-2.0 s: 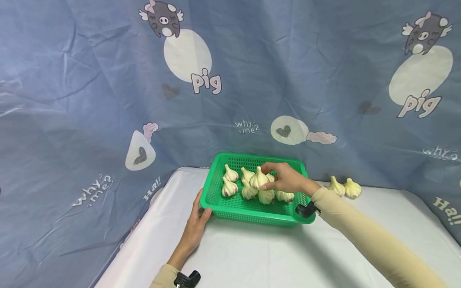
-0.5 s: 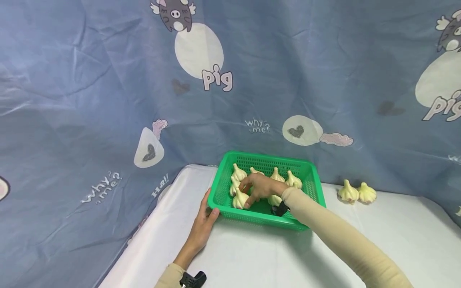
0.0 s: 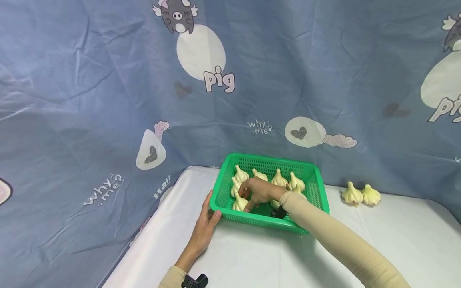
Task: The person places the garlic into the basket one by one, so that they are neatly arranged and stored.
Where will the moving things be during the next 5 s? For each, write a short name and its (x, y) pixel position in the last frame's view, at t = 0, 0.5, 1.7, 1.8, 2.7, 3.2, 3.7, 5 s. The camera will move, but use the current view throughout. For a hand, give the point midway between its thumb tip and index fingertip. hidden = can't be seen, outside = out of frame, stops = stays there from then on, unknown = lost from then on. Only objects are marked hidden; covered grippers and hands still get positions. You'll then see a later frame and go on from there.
right hand: (237, 204) (238, 206) (254, 187) (267, 179) (351, 184) (350, 194) (347, 198) (345, 192)

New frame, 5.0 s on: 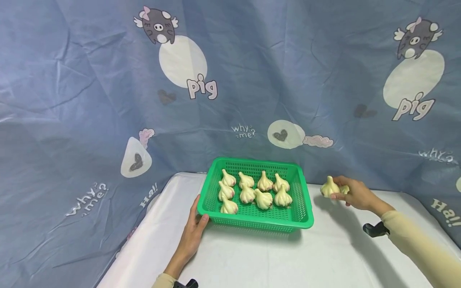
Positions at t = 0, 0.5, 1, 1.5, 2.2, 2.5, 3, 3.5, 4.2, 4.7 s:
white garlic bulb: (330, 189) (313, 179) (291, 179) (271, 186) (255, 201) (252, 206) (250, 210) stops
right hand: (325, 189) (310, 181) (288, 179) (268, 185) (250, 201) (248, 207) (246, 212) (246, 212) (250, 215) (247, 207)

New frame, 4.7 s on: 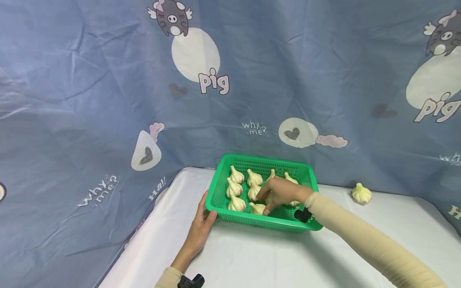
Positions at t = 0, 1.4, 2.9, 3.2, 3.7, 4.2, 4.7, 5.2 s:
white garlic bulb: (362, 194) (362, 194) (361, 191) (362, 193) (363, 188) (352, 186) (344, 183) (332, 185)
right hand: (256, 206) (356, 186) (357, 192) (359, 193) (358, 190) (346, 185) (338, 183) (326, 186)

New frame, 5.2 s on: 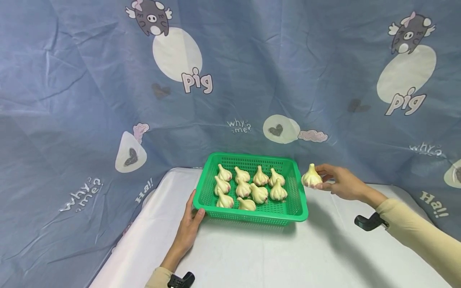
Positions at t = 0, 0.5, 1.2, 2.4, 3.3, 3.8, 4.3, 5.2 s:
white garlic bulb: (312, 178) (301, 179) (279, 191) (267, 205) (267, 205) (268, 206) stops
right hand: (309, 180) (297, 179) (276, 193) (261, 205) (265, 208) (266, 209) (265, 209) (279, 203)

